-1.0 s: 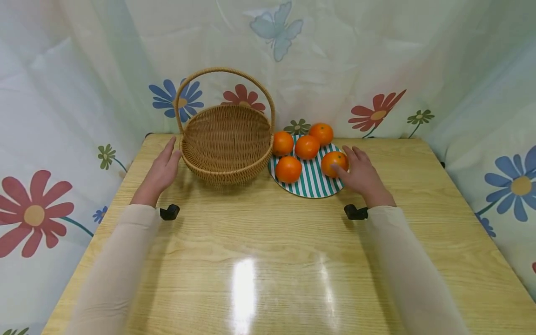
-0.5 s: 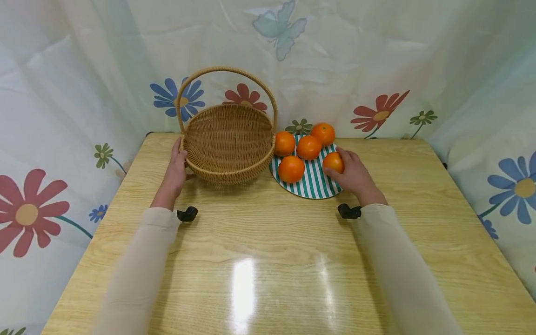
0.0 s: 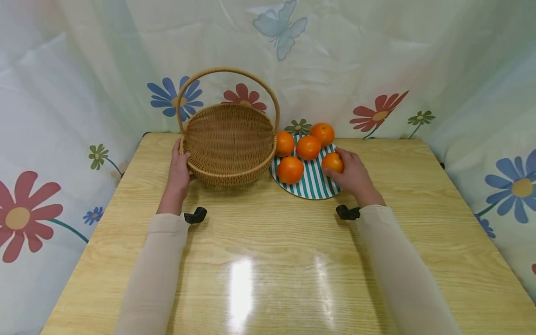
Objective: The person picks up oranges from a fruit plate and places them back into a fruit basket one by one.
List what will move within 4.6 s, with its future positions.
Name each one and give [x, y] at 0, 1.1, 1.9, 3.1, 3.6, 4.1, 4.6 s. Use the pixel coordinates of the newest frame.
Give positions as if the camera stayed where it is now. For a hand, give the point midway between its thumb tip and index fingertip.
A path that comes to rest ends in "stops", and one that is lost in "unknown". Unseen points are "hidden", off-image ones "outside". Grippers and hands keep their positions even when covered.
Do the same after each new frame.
orange: [333, 165] [316, 149] [287, 140] [250, 146] [239, 151] [230, 156] [227, 160]
right hand: [343, 158] [324, 146] [296, 135] [258, 144] [247, 151] [239, 155] [236, 160]

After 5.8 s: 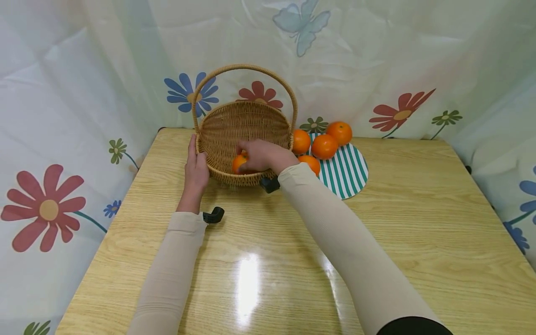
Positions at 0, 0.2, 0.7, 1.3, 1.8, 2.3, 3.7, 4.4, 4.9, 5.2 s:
orange: [309, 167] [309, 167] [309, 167] [309, 167] [309, 167] [309, 167] [308, 171] [312, 164] [311, 155] [309, 150]
right hand: [250, 163] [250, 162] [256, 158] [271, 150] [284, 144] [298, 145] [311, 161] [316, 159] [314, 148] [312, 143]

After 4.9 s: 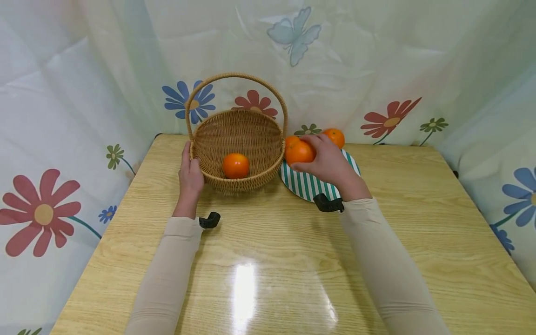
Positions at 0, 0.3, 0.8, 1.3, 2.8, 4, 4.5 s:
orange: [300, 155] [297, 150] [290, 143] [277, 143] [258, 151] [258, 159] [256, 160]
right hand: [307, 153] [304, 148] [298, 142] [284, 142] [265, 151] [265, 159] [265, 159]

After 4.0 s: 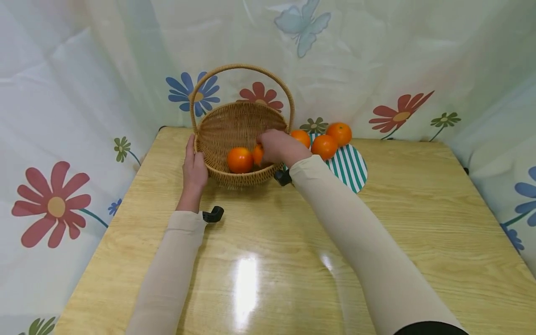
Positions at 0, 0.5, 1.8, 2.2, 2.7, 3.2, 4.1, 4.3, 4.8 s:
orange: [263, 154] [261, 155] [253, 144] stops
right hand: [270, 153] [270, 154] [277, 140] [285, 138] [300, 137] [311, 139] [321, 140] [322, 141] [326, 142]

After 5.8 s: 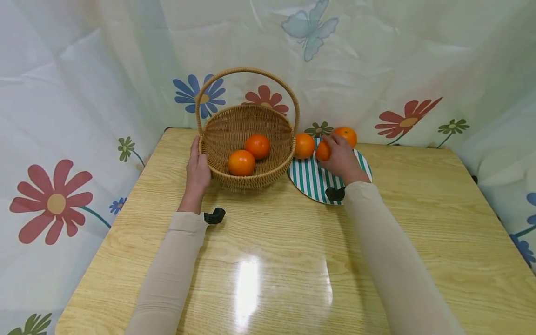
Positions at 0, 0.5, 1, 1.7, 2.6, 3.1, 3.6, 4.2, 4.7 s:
orange: [327, 151] [327, 151] [327, 152] [323, 146] [316, 137] [308, 137] [295, 134] [282, 135] [275, 140]
right hand: [333, 148] [334, 151] [335, 151] [330, 145] [324, 137] [316, 136] [303, 135] [290, 135] [282, 141]

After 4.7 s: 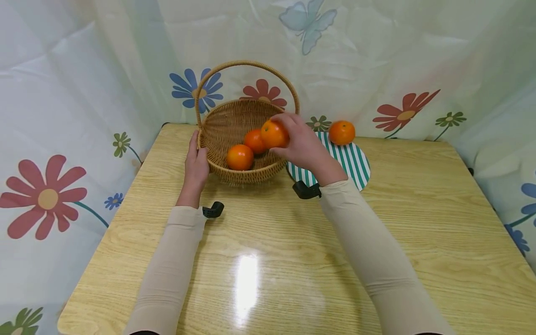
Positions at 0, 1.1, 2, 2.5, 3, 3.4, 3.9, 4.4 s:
orange: [276, 134] [268, 142] [265, 150] [266, 152] [258, 158] stops
right hand: [282, 136] [277, 143] [274, 151] [274, 151] [274, 149] [276, 145] [282, 141] [292, 137]

